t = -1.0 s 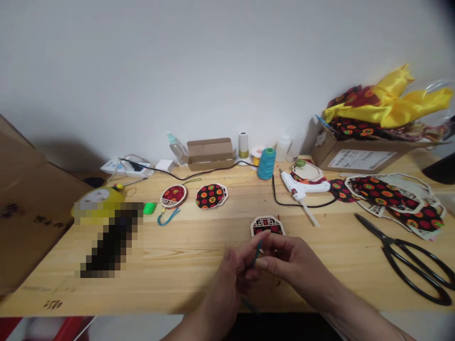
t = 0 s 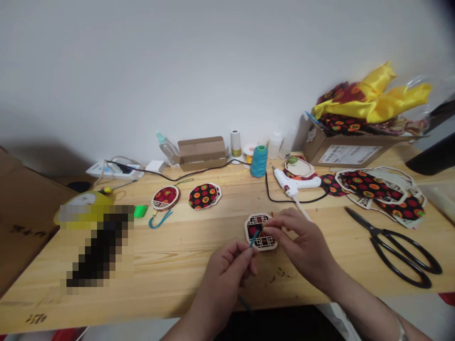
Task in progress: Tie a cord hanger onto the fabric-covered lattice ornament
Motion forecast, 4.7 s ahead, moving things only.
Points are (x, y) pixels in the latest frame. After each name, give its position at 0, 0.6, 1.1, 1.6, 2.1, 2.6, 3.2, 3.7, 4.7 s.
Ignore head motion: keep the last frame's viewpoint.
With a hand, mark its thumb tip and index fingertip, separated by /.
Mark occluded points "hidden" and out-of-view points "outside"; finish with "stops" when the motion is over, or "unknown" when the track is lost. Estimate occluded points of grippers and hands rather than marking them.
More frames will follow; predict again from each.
teal thread cord: (250, 248) (232, 269) (232, 265) (228, 271) (225, 262) (227, 239) (243, 263) stops
left hand: (252, 248)/(254, 263) (240, 240)/(242, 251) (239, 237)/(241, 244) (232, 239)/(235, 245) (230, 239)/(232, 245) (236, 239)/(236, 245) (246, 233)/(252, 236) (247, 233)/(254, 234) (245, 230)/(246, 232)
right hand: (267, 229)/(263, 233) (253, 232)/(256, 235) (264, 169)/(269, 176) (253, 208)/(253, 214) (240, 171)/(239, 176) unknown

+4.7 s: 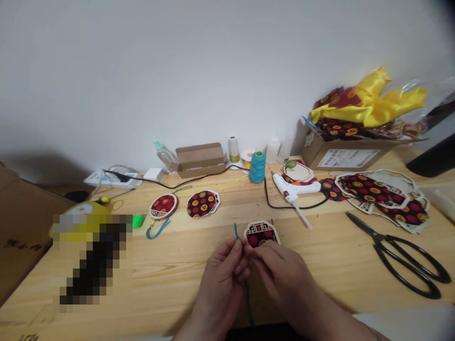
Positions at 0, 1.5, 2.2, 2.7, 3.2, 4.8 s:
teal thread cord: (245, 275) (272, 237) (257, 273) (251, 283) (248, 286) (235, 292)
black scissors: (392, 250) (392, 250) (392, 250) (392, 250) (392, 250) (320, 294)
left hand: (244, 241)/(246, 243) (248, 248)/(255, 235) (259, 256)/(267, 267) (253, 247)/(253, 253) (251, 244)/(254, 249) (243, 245)/(248, 250)
right hand: (256, 259)/(249, 263) (289, 224)/(295, 233) (271, 327)/(261, 340) outside outside (318, 313)/(296, 286)

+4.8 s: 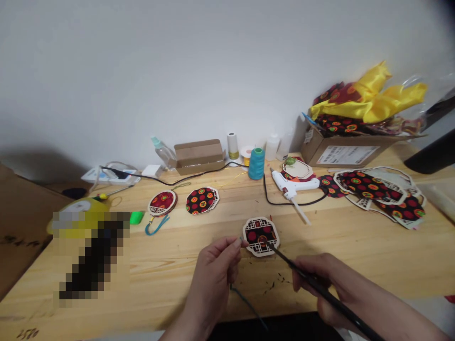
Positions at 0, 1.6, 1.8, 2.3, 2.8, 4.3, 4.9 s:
teal thread cord: (233, 286) (231, 284) (234, 284) (245, 294) (252, 296) (230, 282) (232, 243)
black scissors: (316, 286) (381, 258) (382, 249) stops
left hand: (241, 240)/(246, 245) (213, 226)/(240, 230) (210, 226)/(242, 226) (220, 233)/(253, 228) (240, 241)/(265, 235) (237, 244)/(241, 251) (236, 243)/(239, 252)
right hand: (314, 305)/(294, 280) (367, 264)/(377, 264) (378, 258)/(386, 262) (258, 265)/(249, 249) (258, 260)/(262, 269) (250, 213)/(251, 219) (259, 107)/(261, 109)

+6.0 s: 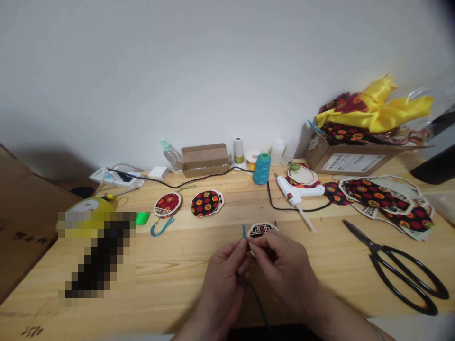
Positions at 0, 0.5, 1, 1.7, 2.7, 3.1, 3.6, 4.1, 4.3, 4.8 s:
teal thread cord: (246, 278) (249, 279) (253, 280) (246, 273) (247, 275) (253, 277) (256, 282) (269, 243) (269, 226) (258, 264)
left hand: (248, 240)/(256, 247) (250, 241)/(258, 240) (252, 242)/(259, 243) (245, 238)/(247, 242) (246, 241)/(247, 246) (249, 243)/(250, 256) (255, 248)/(258, 270) (256, 251)/(264, 259) (232, 240)/(229, 224) (262, 256)/(270, 272)
right hand: (256, 244)/(251, 251) (257, 257)/(249, 258) (260, 261)/(252, 262) (260, 261)/(255, 266) (270, 250)/(259, 251) (251, 240)/(245, 239) (254, 244)/(260, 249) (285, 225)/(291, 234) (284, 213)/(289, 222) (274, 306)/(261, 311)

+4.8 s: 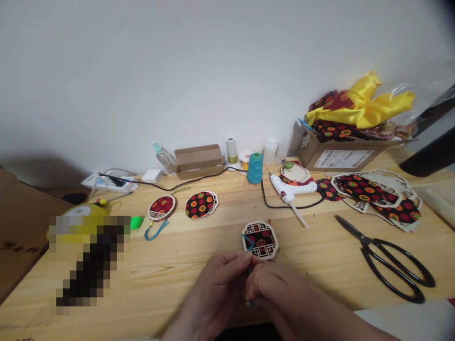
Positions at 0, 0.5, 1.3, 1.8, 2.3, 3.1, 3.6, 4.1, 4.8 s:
teal thread cord: (250, 262) (242, 269) (236, 282) (234, 286) (235, 288) (236, 285) (237, 285) (234, 284) (245, 267)
black scissors: (378, 252) (378, 252) (378, 252) (377, 252) (351, 274) (278, 270) (279, 269) (373, 258) (366, 251)
left hand: (253, 254)/(261, 270) (244, 239)/(246, 243) (237, 238)/(240, 243) (238, 242)/(242, 247) (239, 243)/(243, 248) (242, 249)/(249, 258) (243, 250)/(248, 262) (227, 235)/(239, 237) (219, 247)/(245, 227)
right hand: (266, 303)/(253, 309) outside (338, 251)/(332, 245) (380, 263)/(379, 248) (347, 277)/(339, 253) (269, 292)/(279, 286) (271, 285)/(274, 285) (363, 262)/(376, 263) (246, 273)/(240, 251)

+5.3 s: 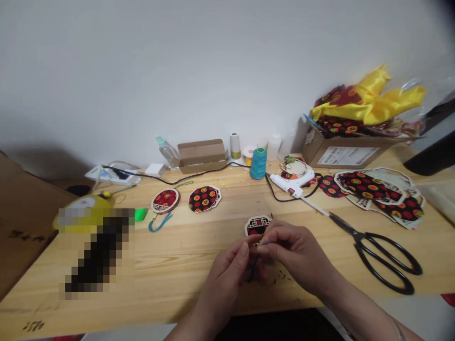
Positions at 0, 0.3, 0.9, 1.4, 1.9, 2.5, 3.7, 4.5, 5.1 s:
teal thread cord: (253, 266) (257, 261) (244, 274) (242, 276) (241, 274) (244, 267) (235, 263) (233, 263) (256, 259)
left hand: (249, 244)/(264, 236) (260, 252)/(267, 250) (252, 247)/(258, 255) (250, 244)/(253, 255) (249, 244)/(252, 257) (249, 248)/(254, 259) (241, 225)/(247, 228) (237, 224)/(240, 228) (262, 239)/(269, 246)
right hand: (259, 247)/(264, 257) (260, 246)/(264, 257) (291, 209)/(287, 212) (283, 217)/(283, 223) (281, 208)/(280, 214) (263, 121)/(265, 128) unknown

